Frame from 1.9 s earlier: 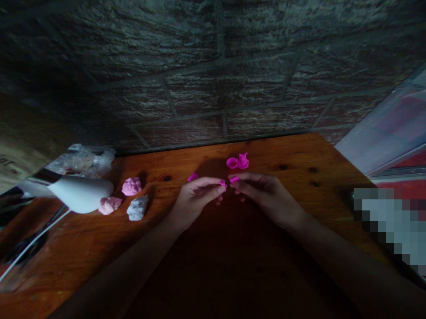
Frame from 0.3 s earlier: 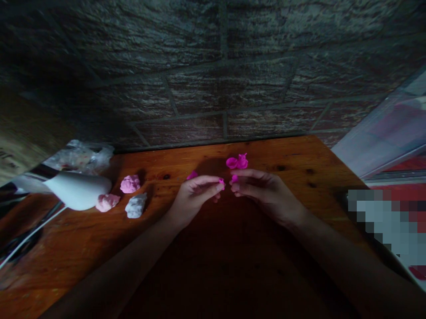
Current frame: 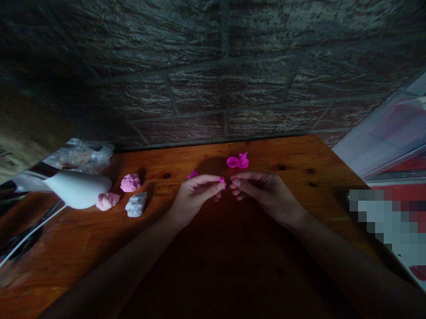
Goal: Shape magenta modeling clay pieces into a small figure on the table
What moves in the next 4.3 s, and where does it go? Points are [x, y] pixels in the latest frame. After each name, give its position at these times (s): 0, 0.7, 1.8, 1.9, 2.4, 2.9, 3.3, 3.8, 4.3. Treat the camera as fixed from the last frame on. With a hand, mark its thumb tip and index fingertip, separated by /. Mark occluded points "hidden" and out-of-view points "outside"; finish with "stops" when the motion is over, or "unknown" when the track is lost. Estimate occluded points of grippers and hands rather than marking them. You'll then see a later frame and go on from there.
right hand: [233, 183]/[229, 181] [234, 186]/[231, 184] [234, 185]/[233, 188] [234, 185]/[234, 190] [235, 181]/[233, 178] [235, 183]/[233, 187] [233, 186]/[231, 186] [234, 184]/[231, 178] [235, 185]/[234, 179]

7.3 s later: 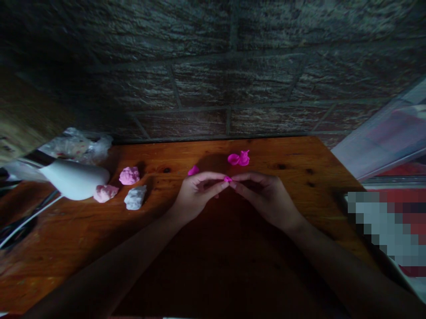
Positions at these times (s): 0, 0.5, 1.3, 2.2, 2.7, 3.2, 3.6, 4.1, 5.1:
left hand: [228, 187]/[228, 180] [230, 187]/[227, 180] [230, 187]/[230, 181] [230, 183]/[232, 186] [231, 186]/[233, 188] [232, 185]/[233, 193] stops

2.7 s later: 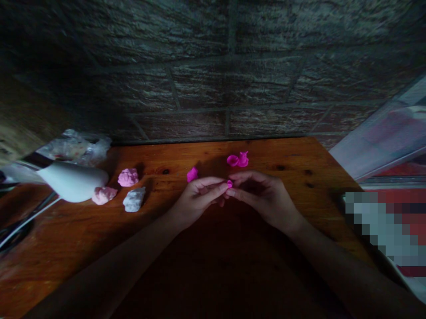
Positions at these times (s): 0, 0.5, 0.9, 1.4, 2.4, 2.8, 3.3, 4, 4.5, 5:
right hand: [228, 196]/[228, 180] [229, 193]/[229, 180] [232, 190]/[230, 186] [232, 189]/[230, 181] [231, 190]/[225, 182] [231, 186]/[223, 182] [234, 185]/[232, 172] [231, 191]/[230, 175] stops

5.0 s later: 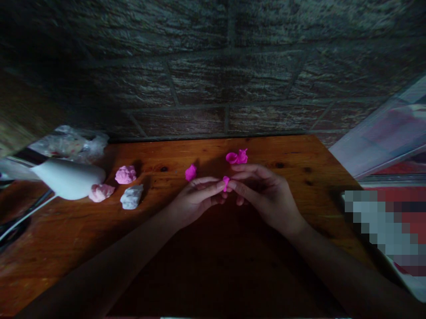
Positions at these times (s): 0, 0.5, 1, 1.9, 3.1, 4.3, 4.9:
left hand: [226, 184]/[227, 190] [228, 186]/[229, 190] [228, 186]/[227, 183] [225, 188]/[228, 188] [221, 190]/[220, 191] [224, 189]/[223, 180] [226, 194]/[223, 188]
right hand: [230, 187]/[230, 171] [228, 187]/[231, 171] [230, 183]/[226, 179] [228, 194]/[221, 182] [228, 197]/[221, 182] [227, 195]/[224, 183] [226, 201]/[227, 190]

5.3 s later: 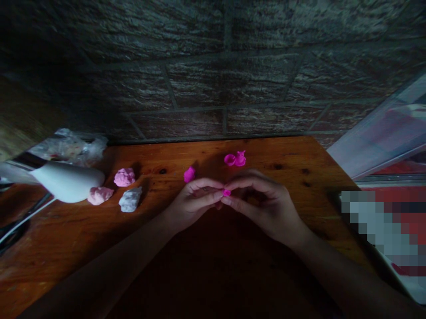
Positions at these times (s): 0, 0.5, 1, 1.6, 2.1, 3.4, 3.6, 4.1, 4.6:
right hand: [224, 204]/[224, 194] [227, 193]/[231, 188] [228, 193]/[225, 192] [227, 193]/[227, 182] [229, 194]/[228, 190] [227, 194]/[229, 193] [228, 193]/[228, 194] [228, 194]/[229, 193] [234, 188]/[233, 187]

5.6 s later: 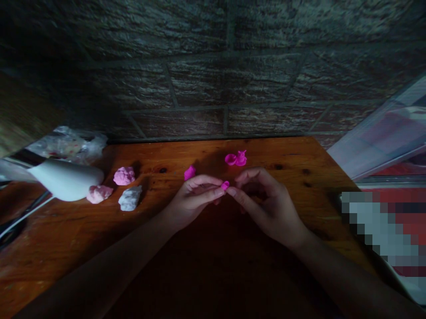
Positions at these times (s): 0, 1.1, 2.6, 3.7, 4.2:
small magenta clay figure: [225, 185] [226, 188] [221, 177] [225, 180] [226, 181]
left hand: [224, 192]/[222, 184] [225, 195]/[224, 185] [228, 185]/[223, 171] [227, 183]/[225, 174] [226, 184]/[225, 176]
right hand: [229, 192]/[234, 184] [226, 200]/[225, 190] [237, 174]/[237, 173] [229, 187]/[226, 180] [230, 187]/[225, 184]

